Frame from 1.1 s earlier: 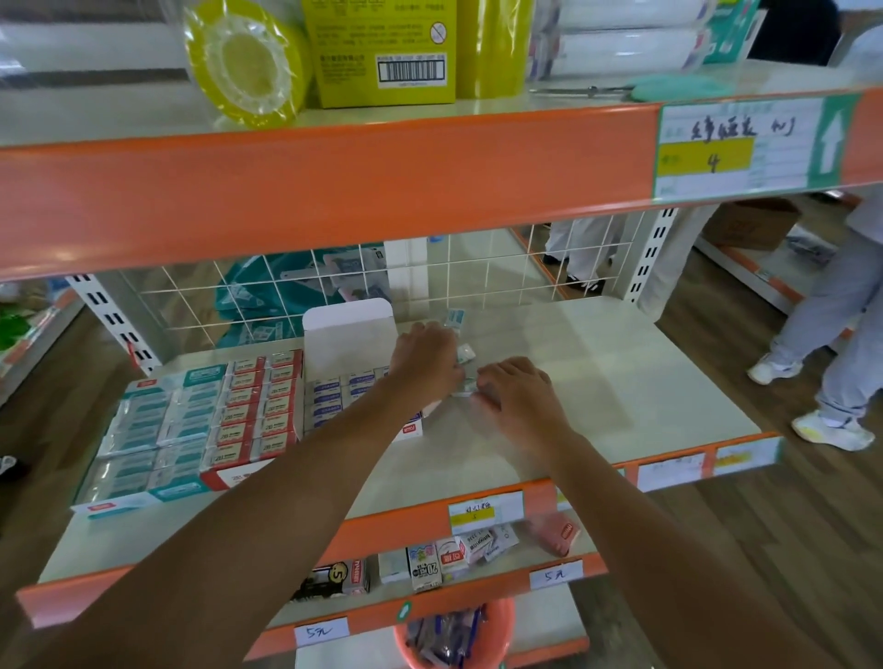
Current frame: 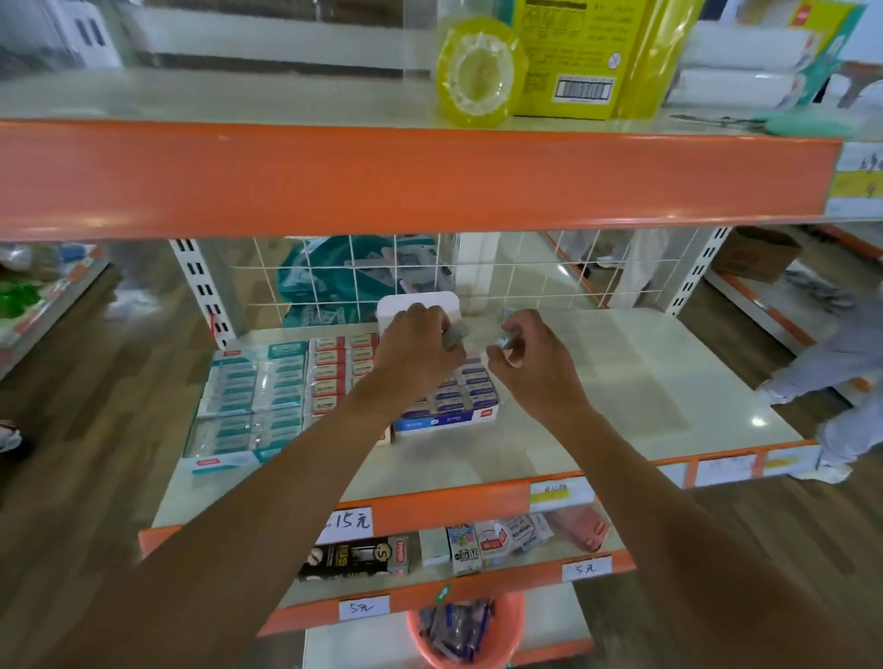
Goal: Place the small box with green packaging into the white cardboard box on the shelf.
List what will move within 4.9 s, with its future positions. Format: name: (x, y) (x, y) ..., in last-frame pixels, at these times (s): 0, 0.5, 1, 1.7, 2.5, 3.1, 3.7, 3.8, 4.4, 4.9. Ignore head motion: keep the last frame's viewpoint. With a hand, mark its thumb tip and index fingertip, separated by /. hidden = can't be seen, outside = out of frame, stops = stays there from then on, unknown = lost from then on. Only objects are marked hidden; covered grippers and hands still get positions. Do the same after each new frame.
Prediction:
small green and white box: (454, 335) (359, 345) (301, 366) (243, 423) (235, 423) (230, 419) hidden hidden hidden hidden
small green and white box: (508, 339) (417, 357) (362, 350) (286, 389) (275, 410) (273, 415) hidden hidden hidden hidden
left hand: (460, 338)/(446, 332) (370, 342)/(364, 347) (309, 379)/(299, 345) (235, 430)/(241, 409) (234, 417)/(241, 404) (231, 424)/(237, 406) (297, 375)/(294, 352) (338, 363)/(331, 339) (494, 340)/(479, 318) (492, 351)/(475, 334)
right hand: (491, 352)/(505, 336) (403, 366)/(419, 352) (351, 363)/(362, 338) (281, 405)/(294, 381) (268, 423)/(276, 405) (262, 422)/(272, 417) (321, 374)/(324, 356) (373, 363)/(376, 343) (501, 341)/(503, 318) (501, 345)/(504, 327)

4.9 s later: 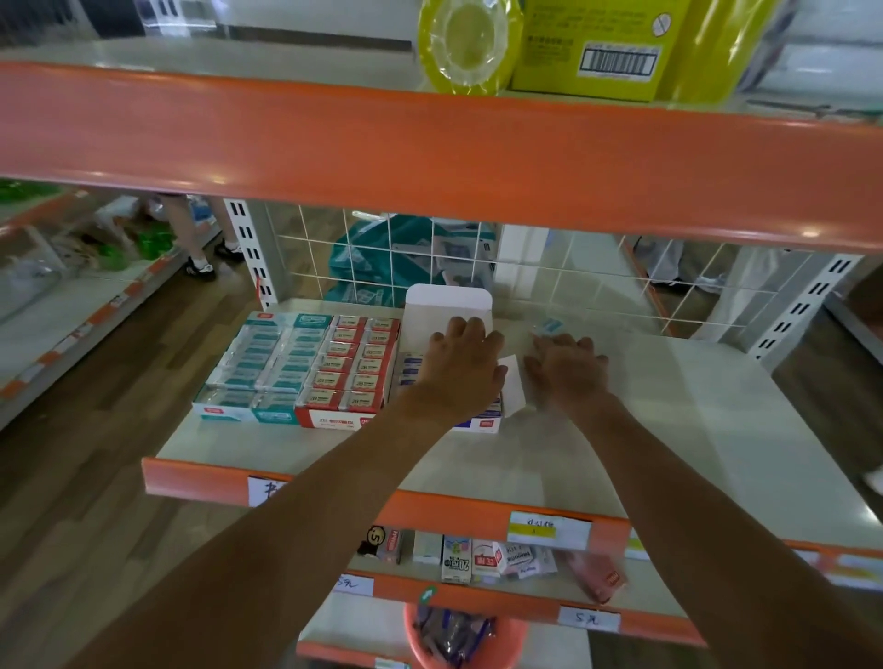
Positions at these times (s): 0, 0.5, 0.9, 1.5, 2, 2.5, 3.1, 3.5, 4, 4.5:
small green and white box: (550, 330) (553, 335) (555, 339) (452, 344) (397, 342) (345, 331) (294, 365) (256, 384) (242, 394) (254, 398)
left hand: (506, 359)/(494, 338) (495, 353)/(486, 333) (488, 358)/(484, 346) (408, 351)/(409, 338) (352, 339)/(360, 337) (304, 330)/(313, 311) (243, 352)/(250, 324) (216, 395)/(222, 355) (205, 405)/(212, 368) (195, 411)/(216, 396)
right hand: (529, 355)/(539, 336) (540, 356)/(549, 346) (554, 354)/(567, 327) (449, 366)/(457, 324) (374, 359)/(383, 326) (335, 338)/(330, 302) (277, 377)/(283, 353) (240, 396)/(245, 377) (229, 399)/(234, 390) (261, 396)/(254, 387)

